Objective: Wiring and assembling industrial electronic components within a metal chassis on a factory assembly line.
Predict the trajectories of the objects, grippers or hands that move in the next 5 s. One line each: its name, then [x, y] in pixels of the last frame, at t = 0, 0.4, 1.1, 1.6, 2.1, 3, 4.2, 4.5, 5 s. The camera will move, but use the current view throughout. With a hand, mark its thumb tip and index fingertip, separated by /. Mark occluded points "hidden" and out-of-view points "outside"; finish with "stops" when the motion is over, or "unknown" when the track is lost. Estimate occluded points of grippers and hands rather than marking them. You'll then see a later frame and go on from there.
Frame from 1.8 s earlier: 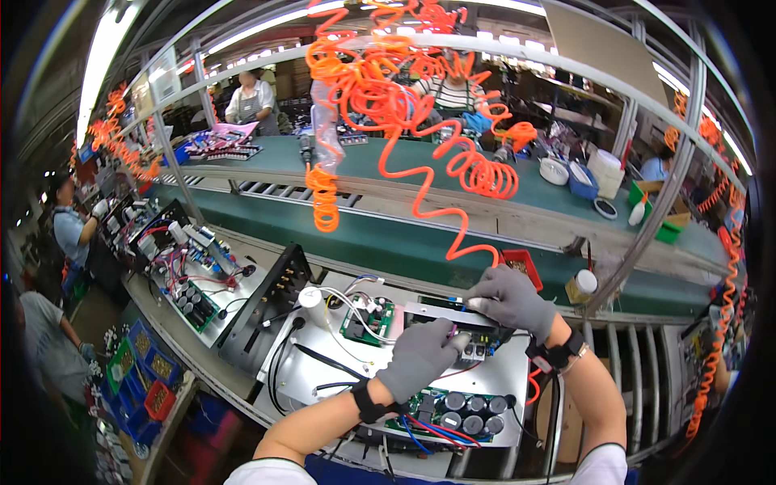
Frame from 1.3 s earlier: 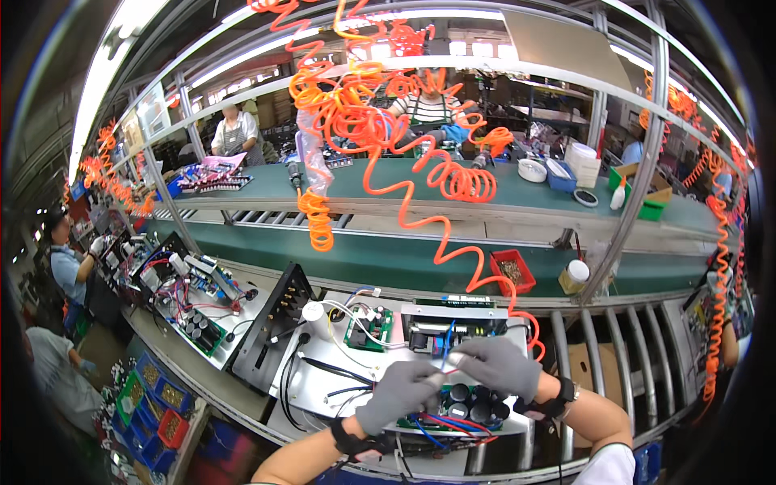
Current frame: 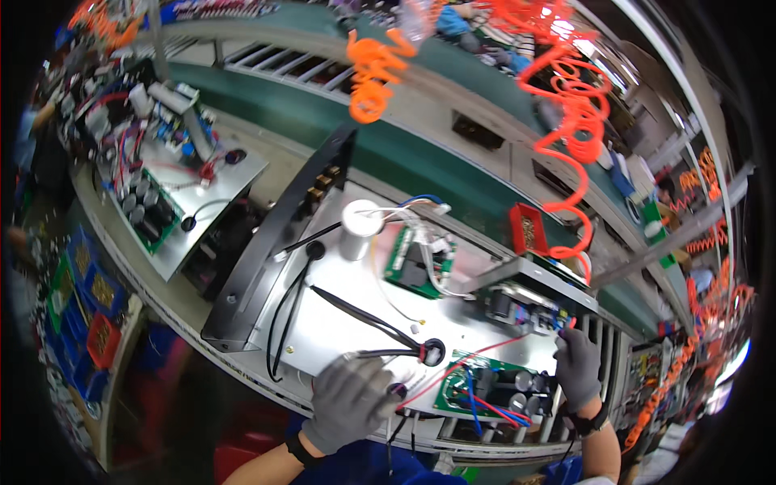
pneumatic screwdriver with orange coiled hose: hidden hidden hidden hidden hidden [431, 414] outside outside hidden
short blue wire: hidden hidden hidden [557, 320] [521, 317] stops
left hand: [397, 395]/[388, 376] [401, 408]/[394, 394] [388, 404]/[385, 395] [370, 398]/[373, 385] [368, 399]/[370, 377] [421, 480]/[432, 462] outside outside outside
right hand: [560, 343]/[562, 335] [566, 339]/[562, 345] [557, 342]/[549, 345] [554, 334]/[561, 327] [564, 378]/[567, 370] [485, 419]/[472, 412] outside outside outside

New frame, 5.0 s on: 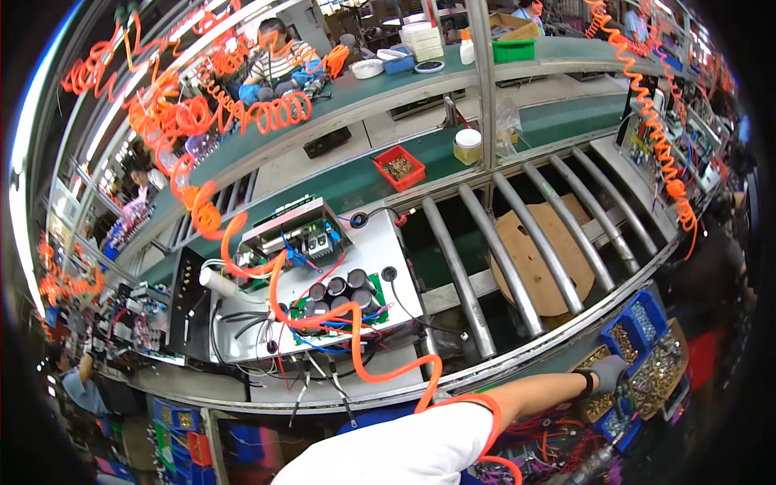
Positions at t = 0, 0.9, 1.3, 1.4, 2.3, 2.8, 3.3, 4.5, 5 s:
pneumatic screwdriver with orange coiled hose: hidden hidden [382, 342] [382, 343] [423, 340] [381, 327] [375, 323] [362, 314] [352, 316]
short blue wire: [303, 258] hidden hidden hidden [351, 226] [331, 235] stops
left hand: [610, 384]/[616, 378] [307, 235]/[316, 259] [279, 229]/[298, 252] [284, 231]/[303, 254] [350, 263]/[354, 253] [328, 247]/[326, 242] [332, 247]/[328, 244] [318, 245]/[325, 234] [318, 244]/[324, 231]
right hand: [567, 457]/[583, 434] [389, 383]/[394, 335] [358, 376]/[366, 331] [360, 379]/[369, 333] [413, 363]/[417, 319] [376, 351]/[385, 314] [367, 333]/[373, 312] [345, 323]/[372, 283] [339, 319]/[362, 280]

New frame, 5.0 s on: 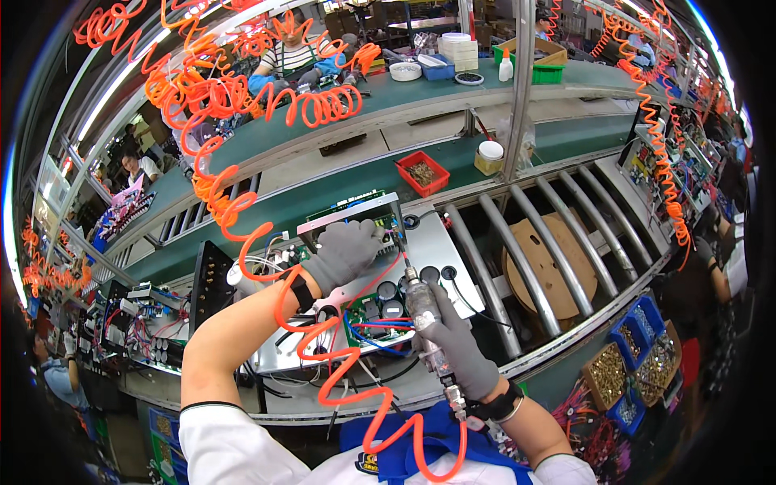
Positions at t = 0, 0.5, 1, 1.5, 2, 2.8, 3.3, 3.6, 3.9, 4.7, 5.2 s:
pneumatic screwdriver with orange coiled hose: [427, 321] [427, 319] [428, 323] [451, 340] [470, 363] [451, 383] [480, 416] [435, 397] [430, 385] [421, 374] [421, 374]
pair of blue wires: [373, 342] [373, 342] [373, 342] [373, 342] [373, 342] [373, 342] [373, 342] [373, 342] [376, 338] [383, 326] [375, 376]
pair of thick red wires: [386, 324] [386, 324] [386, 324] [386, 324] [386, 324] [386, 324] [386, 324] [386, 324] [386, 324] [386, 324] [382, 363]
left hand: [372, 247]/[378, 234] [368, 247]/[377, 233] [361, 250]/[373, 235] [352, 242]/[361, 226] [348, 242]/[349, 232] [348, 224]/[355, 192] [376, 353]/[378, 307] [360, 357]/[334, 328] [366, 344]/[363, 326] [381, 327]/[384, 323] [367, 367]/[368, 355]
right hand: [422, 326]/[429, 285] [420, 322]/[427, 285] [420, 330]/[430, 290] [450, 358]/[449, 308] [476, 377]/[464, 329] [461, 408]/[449, 354] [472, 418]/[461, 403] [457, 377]/[424, 394] [451, 373]/[425, 376] [473, 316]/[477, 294] [515, 274]/[524, 258]

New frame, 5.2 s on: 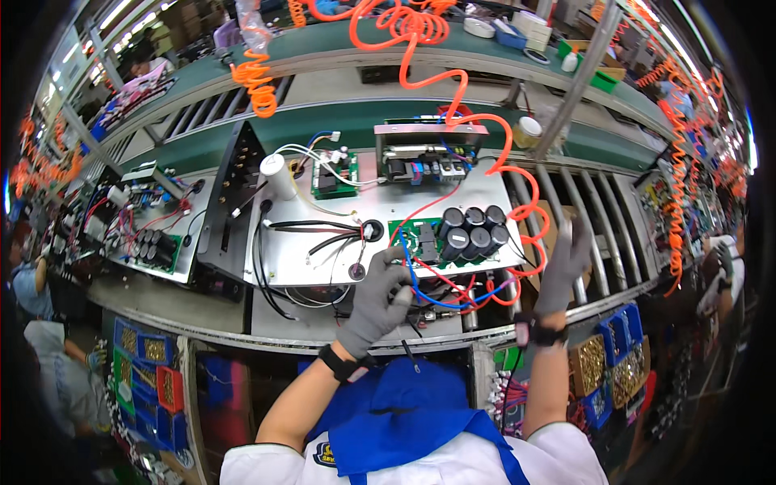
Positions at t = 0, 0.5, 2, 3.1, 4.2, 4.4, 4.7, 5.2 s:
long thin red wire: [410, 216] [410, 216] [406, 285] [374, 222] [420, 217] [426, 224] [449, 250] [449, 280]
pair of blue wires: [427, 298] [422, 266] [407, 282] stops
pair of thick red wires: [446, 281] [436, 286] [465, 272] stops
left hand: [407, 290]/[411, 277] [424, 273]/[437, 271] [376, 328]/[375, 320] [362, 221]/[351, 218] [315, 273]/[292, 255] [366, 312]/[371, 312] [379, 255]/[406, 269] [347, 263]/[361, 253]
right hand: [560, 232]/[567, 221] [437, 311]/[443, 291] [387, 286]/[386, 298] [369, 202]/[357, 211] [457, 201]/[434, 209] [464, 212]/[443, 219] [502, 219]/[483, 236] [398, 263]/[392, 256]

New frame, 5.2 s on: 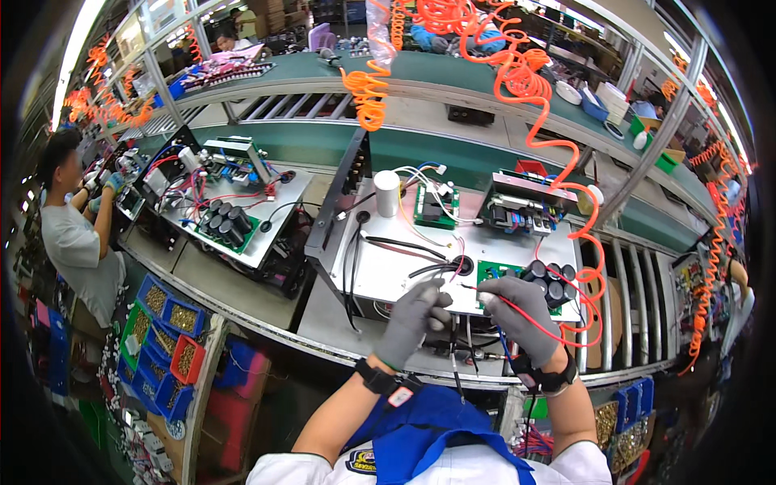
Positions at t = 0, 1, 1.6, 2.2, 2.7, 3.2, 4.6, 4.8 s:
long thin red wire: [533, 321] [515, 305] [498, 277] stops
pair of blue wires: [503, 343] [503, 343] [503, 343] [496, 330] [501, 325] [482, 302] [487, 298] [487, 298]
pair of thick red wires: [532, 318] [532, 318] [532, 318] [532, 318] [532, 318] [532, 318] [510, 305] [507, 313]
left hand: [434, 289]/[444, 283] [440, 314]/[447, 310] [364, 363]/[359, 356] [437, 318]/[445, 313] [436, 319]/[445, 314] [440, 318]/[449, 322] [479, 285]/[487, 273] [472, 274]/[476, 265]
right hand: [490, 299]/[483, 292] [452, 295]/[454, 299] [517, 359]/[527, 356] [478, 378]/[492, 373] [468, 351]/[461, 353] [448, 305]/[443, 301] [513, 319]/[527, 291] [503, 335]/[516, 324]

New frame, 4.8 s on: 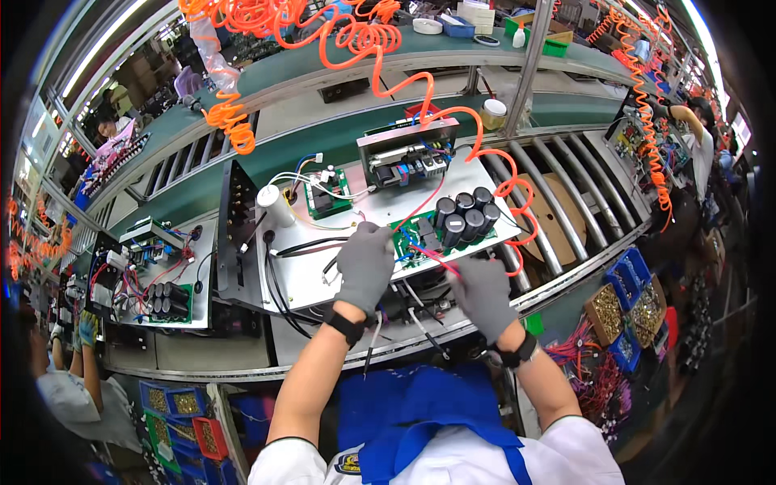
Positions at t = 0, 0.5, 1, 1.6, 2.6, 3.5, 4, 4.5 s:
pair of thick red wires: [439, 261] [420, 312] [393, 322] [402, 331] stops
red and black wire harness with white connector: hidden hidden hidden [563, 357] hidden hidden [583, 348] [612, 367]
white block component with red and blue leads: hidden hidden hidden hidden outside hidden [163, 438] [461, 189]
left hand: [387, 241]/[388, 230] [422, 338]/[440, 342] [372, 398]/[371, 397] [311, 422]/[310, 423] outside unknown
right hand: [447, 282]/[453, 266] [462, 391]/[465, 383] [506, 369]/[508, 367] [543, 362]/[546, 356] [392, 395]/[386, 386] [358, 345]/[352, 333] [584, 373]/[582, 360] [612, 382]/[609, 375]

